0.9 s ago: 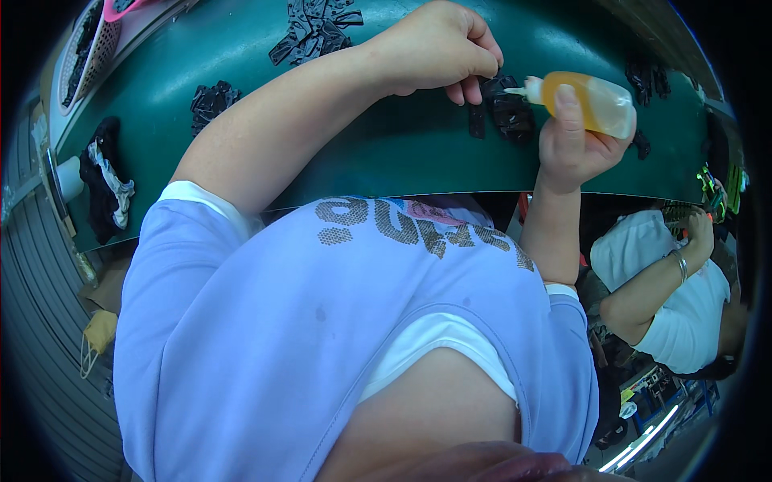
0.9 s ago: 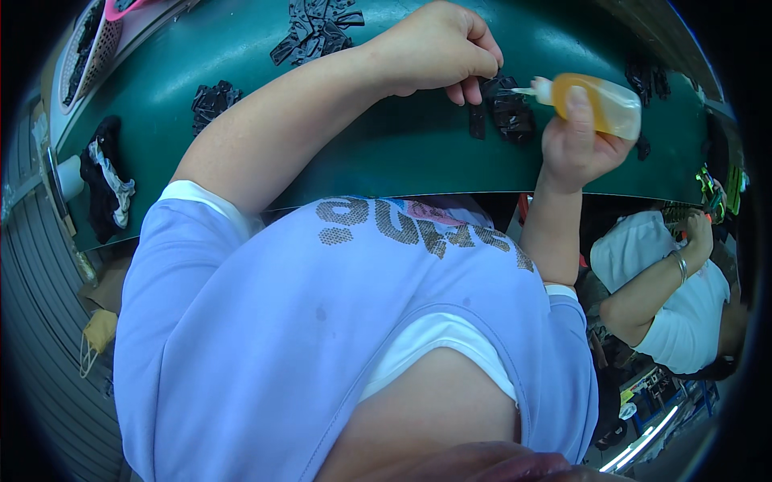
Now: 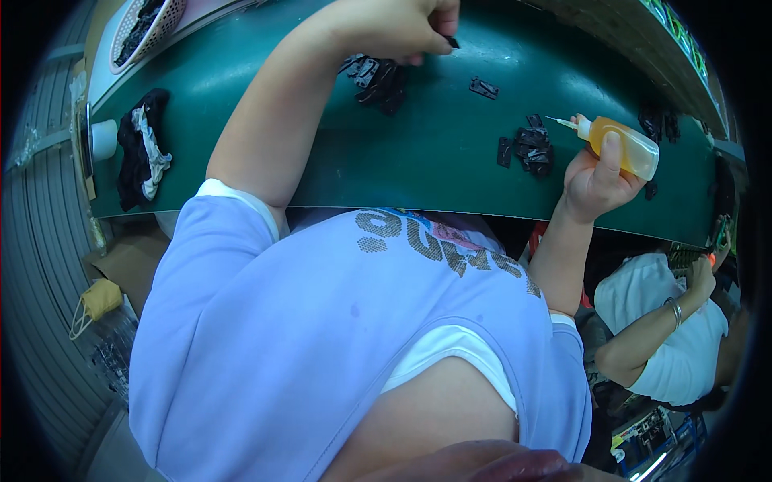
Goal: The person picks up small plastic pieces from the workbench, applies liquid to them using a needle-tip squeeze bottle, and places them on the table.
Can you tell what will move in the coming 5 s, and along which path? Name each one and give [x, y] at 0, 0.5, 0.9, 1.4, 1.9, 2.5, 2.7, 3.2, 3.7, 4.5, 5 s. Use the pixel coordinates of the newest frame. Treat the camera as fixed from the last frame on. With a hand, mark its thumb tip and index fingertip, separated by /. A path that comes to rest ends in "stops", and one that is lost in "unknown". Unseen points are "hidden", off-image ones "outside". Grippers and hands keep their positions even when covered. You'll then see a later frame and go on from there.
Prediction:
needle-tip squeeze bottle of yellow liquid: [618, 146] [618, 144] [610, 149] [604, 149] [599, 146] [603, 152] [598, 148] [597, 150] [629, 156] [619, 151] [601, 145]
small black plastic piece: [450, 42] [506, 107] [506, 107] [506, 107] [506, 107] [506, 107] [506, 107] [506, 107] [506, 107] [506, 107] hidden
small black plastic piece: [484, 88] [499, 69] [523, 123] [527, 131] [528, 132] [532, 133] [529, 131] [531, 133] [527, 135] [501, 137] hidden
small black plastic piece: hidden hidden hidden hidden hidden hidden hidden hidden hidden [505, 77] [520, 124]
left hand: [445, 50]/[439, 39] [516, 90]/[518, 80] [519, 127]/[525, 106] [521, 139]/[524, 119] [521, 138]/[524, 119] [526, 128]/[524, 116] [522, 125]/[521, 114] [523, 127]/[522, 115] [521, 140]/[524, 120] [498, 90]/[507, 79] [515, 124]/[515, 116]
right hand: [616, 137]/[625, 132] [612, 138]/[626, 132] [599, 144]/[617, 136] [585, 138]/[615, 141] [581, 136]/[613, 137] [585, 145]/[614, 140] [585, 145]/[607, 135] [577, 143]/[606, 138] [625, 152]/[635, 139] [614, 145]/[626, 134] [582, 134]/[615, 136]

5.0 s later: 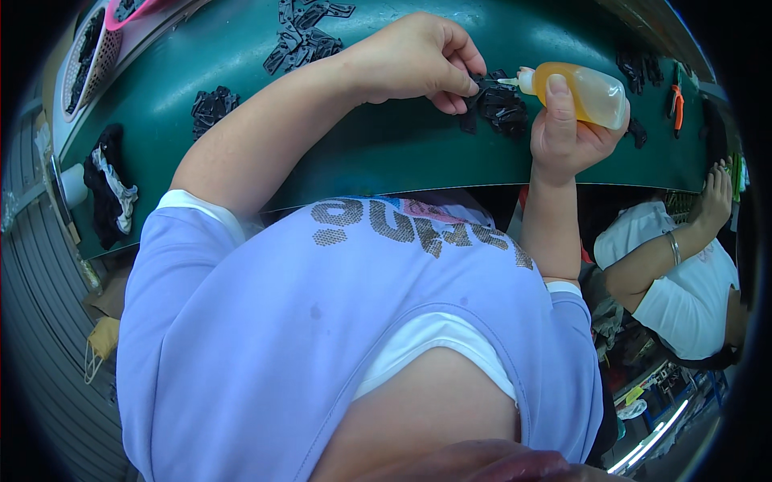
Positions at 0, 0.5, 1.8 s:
right hand: [554, 85]/[592, 83] [548, 79]/[586, 78] [542, 89]/[572, 82]

